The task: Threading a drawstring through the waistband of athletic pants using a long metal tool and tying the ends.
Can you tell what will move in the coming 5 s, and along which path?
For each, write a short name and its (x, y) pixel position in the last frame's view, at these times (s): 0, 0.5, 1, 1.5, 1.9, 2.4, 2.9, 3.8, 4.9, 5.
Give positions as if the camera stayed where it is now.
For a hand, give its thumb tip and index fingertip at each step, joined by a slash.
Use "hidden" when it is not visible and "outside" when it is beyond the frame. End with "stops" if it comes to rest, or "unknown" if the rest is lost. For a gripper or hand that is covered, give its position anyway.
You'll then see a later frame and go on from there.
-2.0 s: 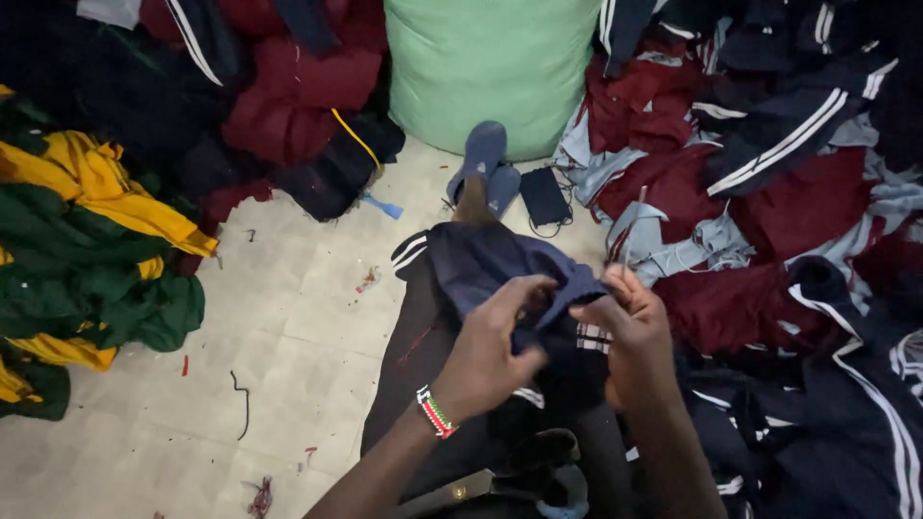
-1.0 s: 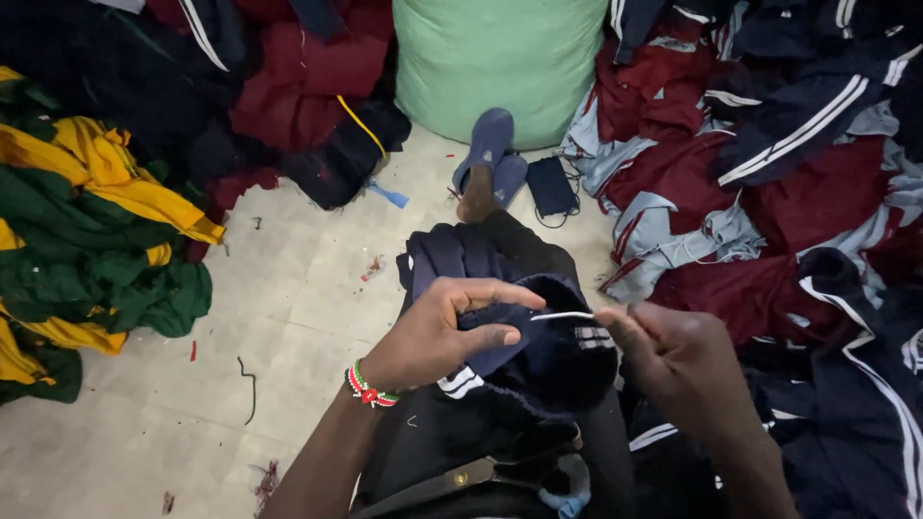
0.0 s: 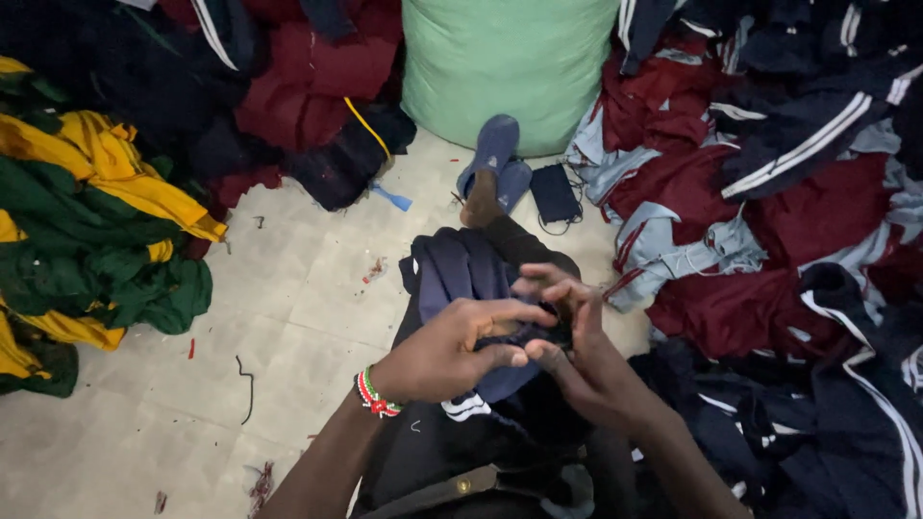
navy athletic pants with white stripes: (490, 303) (503, 303) (515, 312) (503, 307) (511, 308) (508, 306) (522, 309) (535, 310) (527, 307) (528, 306)
left hand: (518, 364)/(553, 329) (518, 329)/(515, 330) (479, 332)/(509, 311) (515, 337)/(527, 333) (522, 336)/(531, 326) (544, 334)/(524, 359) (512, 314)/(497, 335) (505, 325)/(528, 302) (532, 340)/(536, 334) (532, 339)/(535, 337)
right hand: (529, 350)/(546, 298) (551, 304)/(546, 308) (572, 298)/(576, 301) (514, 340)/(521, 316) (561, 309)/(576, 317) (647, 282)/(550, 317) (604, 322)/(616, 305) (589, 306)/(593, 314) (596, 310)/(600, 322) (600, 310)/(602, 322)

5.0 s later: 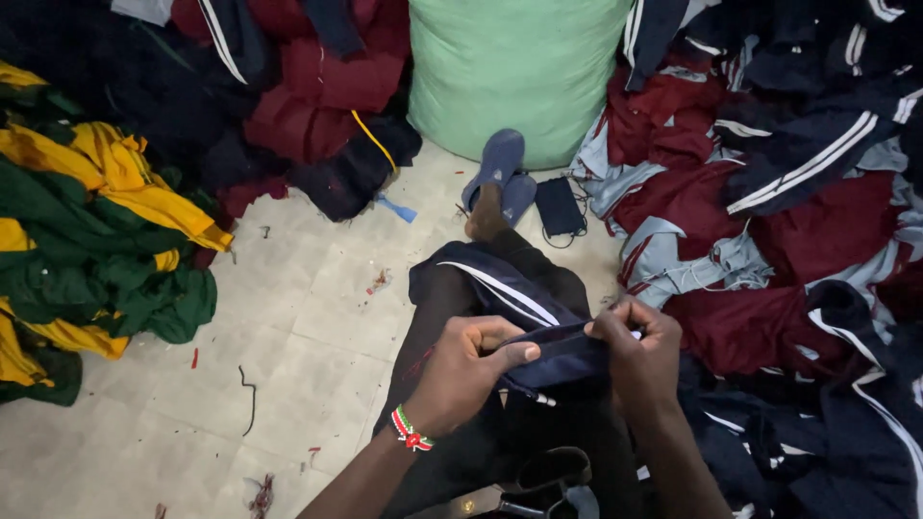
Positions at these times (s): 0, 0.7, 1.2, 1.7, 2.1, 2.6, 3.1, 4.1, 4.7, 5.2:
navy athletic pants with white stripes: (528, 320) (522, 320) (518, 316) (533, 329) (536, 319) (519, 317) (587, 330) (544, 361) (543, 357) (552, 349)
left hand: (532, 355)/(535, 353) (524, 353)/(531, 354) (528, 345)/(528, 350) (542, 333)/(524, 375) (505, 329)/(512, 355) (541, 357)/(510, 403) (642, 409)/(591, 454) (544, 357)/(546, 356) (549, 347)/(556, 339) (560, 345)/(577, 328)
right hand: (600, 325)/(603, 337) (576, 327)/(583, 342) (547, 324)/(554, 352) (601, 305)/(546, 328) (652, 302)/(646, 317) (568, 321)/(570, 311) (653, 295)/(647, 276) (565, 356)/(567, 345) (575, 345)/(578, 338) (564, 334)/(571, 335)

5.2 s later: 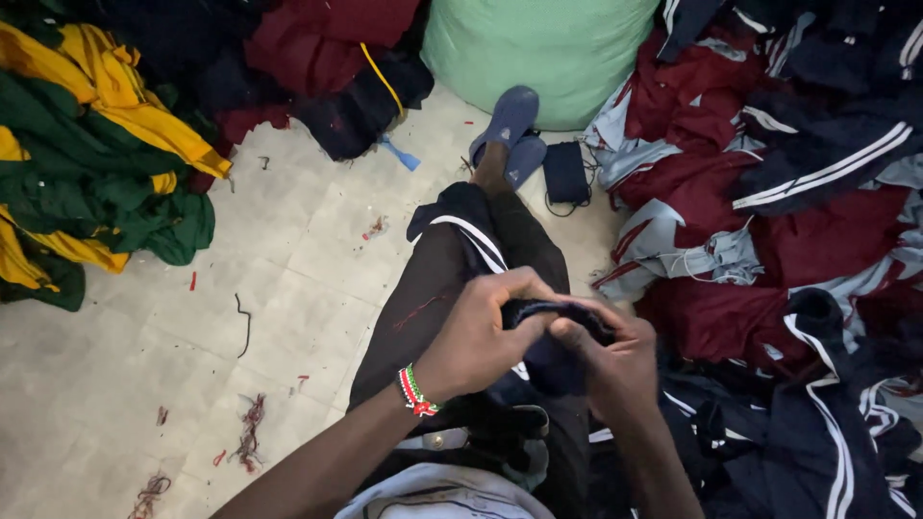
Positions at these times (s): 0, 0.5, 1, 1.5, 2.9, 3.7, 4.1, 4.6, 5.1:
navy athletic pants with white stripes: (537, 329) (540, 325) (538, 319) (527, 311) (570, 294) (544, 315) (541, 314) (539, 311) (519, 327)
left hand: (545, 326)/(566, 312) (517, 326)/(531, 316) (529, 314)/(531, 311) (529, 314)/(530, 325) (558, 336)/(516, 380) (509, 296)/(536, 273) (524, 304)/(537, 294) (487, 301)/(520, 275) (520, 305)/(522, 300)
right hand: (552, 315)/(559, 316) (585, 313)/(593, 327) (551, 299)/(552, 290) (549, 287)/(542, 302) (638, 291)/(656, 242) (559, 294)/(558, 281) (595, 289)/(597, 293) (580, 292)/(581, 283) (528, 305)/(532, 279)

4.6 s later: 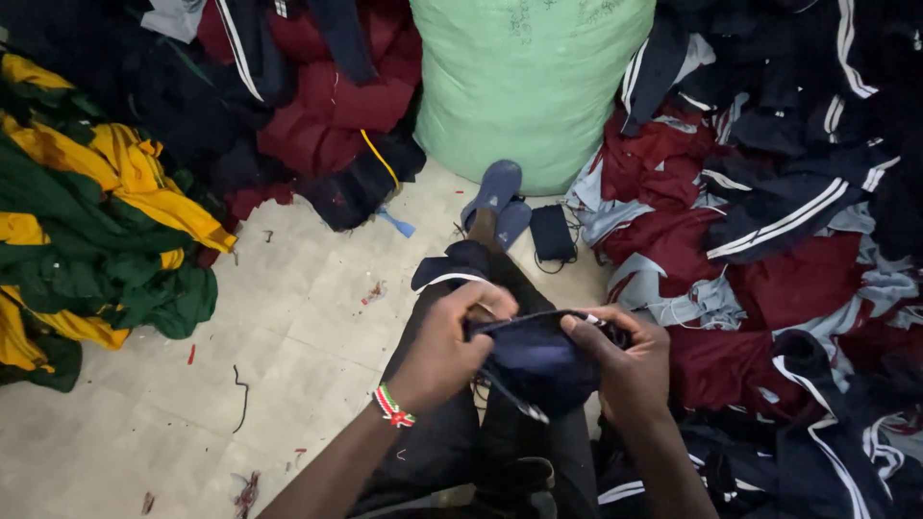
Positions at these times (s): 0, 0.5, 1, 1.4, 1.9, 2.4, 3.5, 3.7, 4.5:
navy athletic pants with white stripes: (534, 349) (517, 363) (523, 359) (524, 372) (529, 390) (528, 391) (528, 397) (530, 399) (516, 408)
left hand: (487, 341)/(514, 316) (517, 343)/(518, 338) (488, 358)/(516, 346) (523, 355)/(526, 364) (530, 356)/(533, 369) (528, 350)/(520, 371) (531, 361)/(527, 375) (531, 361)/(528, 367) (553, 414)/(543, 398)
right hand: (568, 330)/(568, 322) (524, 343)/(525, 321) (554, 333)/(567, 337) (547, 339)/(559, 349) (559, 351)/(570, 359) (565, 352)/(567, 365) (557, 362)/(558, 376) (559, 364)/(557, 378) (556, 388)/(543, 387)

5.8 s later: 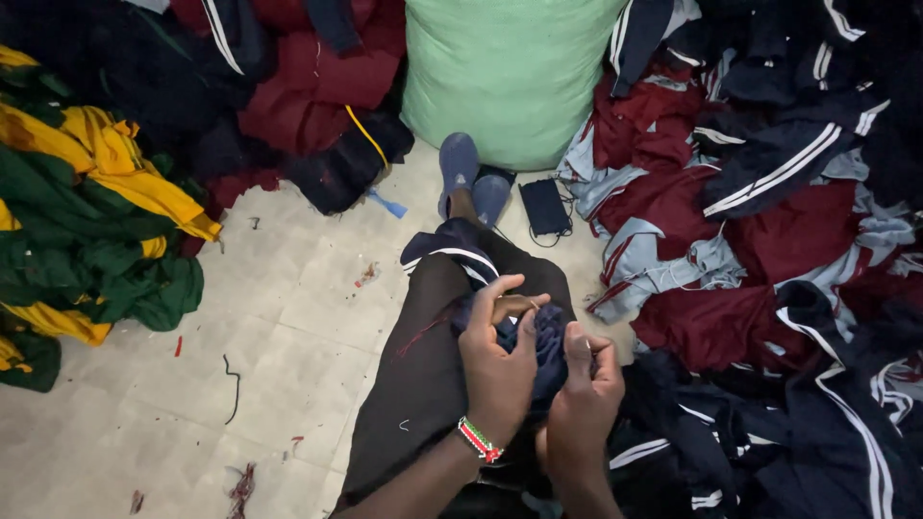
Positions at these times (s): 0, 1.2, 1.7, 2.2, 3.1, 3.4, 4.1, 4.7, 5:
navy athletic pants with white stripes: (534, 339) (525, 335) (532, 344) (526, 331) (464, 331) (437, 315) (527, 315) (546, 312) (541, 313)
long thin metal threading tool: (586, 345) hidden hidden (586, 286) (788, 293) hidden hidden (689, 245) (683, 252)
navy drawstring: hidden hidden hidden (552, 305) (628, 323) hidden hidden (466, 288) (466, 311)
left hand: (534, 323)/(522, 280) (556, 345)/(548, 304) (506, 372)/(500, 341) (513, 346)/(509, 354) (420, 377)/(404, 409) (390, 337)/(404, 327) (468, 322)/(476, 295) (423, 291)/(432, 281) (504, 347)/(487, 262)
right hand: (577, 337)/(565, 347) (592, 298)/(544, 292) (655, 265)/(617, 278) (605, 269)/(585, 283) (813, 275)/(815, 278) (812, 291)/(820, 305) (589, 320)/(612, 303) (617, 304)/(629, 286) (609, 315)/(636, 298)

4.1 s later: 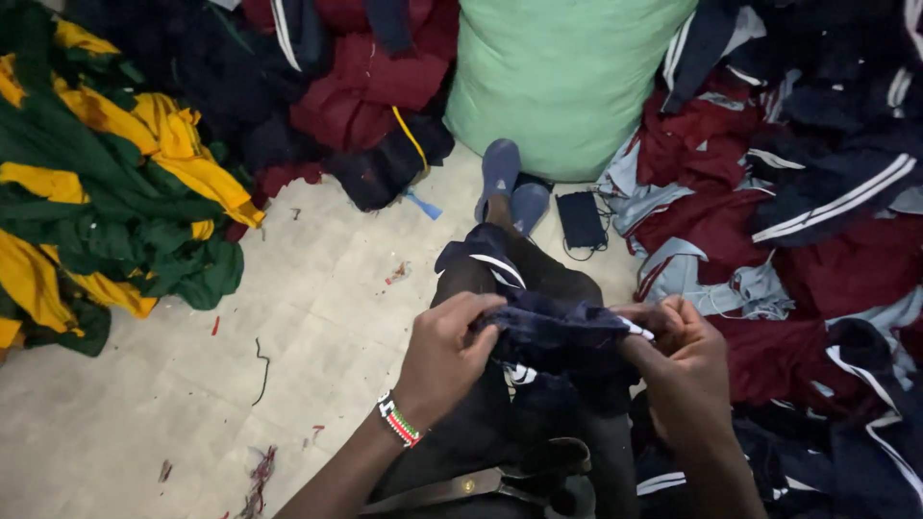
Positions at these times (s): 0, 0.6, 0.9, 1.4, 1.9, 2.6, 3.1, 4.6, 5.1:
navy athletic pants with white stripes: (555, 332) (575, 330) (570, 332) (518, 275) (547, 325) (556, 316) (556, 316) (522, 313) (609, 209)
long thin metal threading tool: hidden (741, 276) (734, 283) (653, 207) (658, 392) (557, 431) (554, 416) (554, 280) hidden
navy drawstring: hidden (495, 296) (493, 321) hidden hidden (549, 275) (487, 280) hidden hidden
large tailor's scissors: (493, 482) (493, 482) (493, 482) (493, 482) (493, 482) (481, 479) (495, 471) (534, 489) hidden
left hand: (493, 330)/(504, 304) (451, 295)/(461, 286) (527, 362)/(519, 272) (459, 202)/(445, 213) (426, 236)/(431, 254) (529, 278)/(540, 297) (444, 297)/(451, 322) (527, 483)/(526, 478) unknown
right hand: (621, 343)/(648, 328) (653, 330)/(668, 312) (644, 341)/(675, 327) (589, 283)/(626, 265) (635, 466)/(636, 424) (573, 511)/(559, 462) (569, 426)/(555, 458) (533, 350)/(563, 307) (552, 298)/(557, 291)

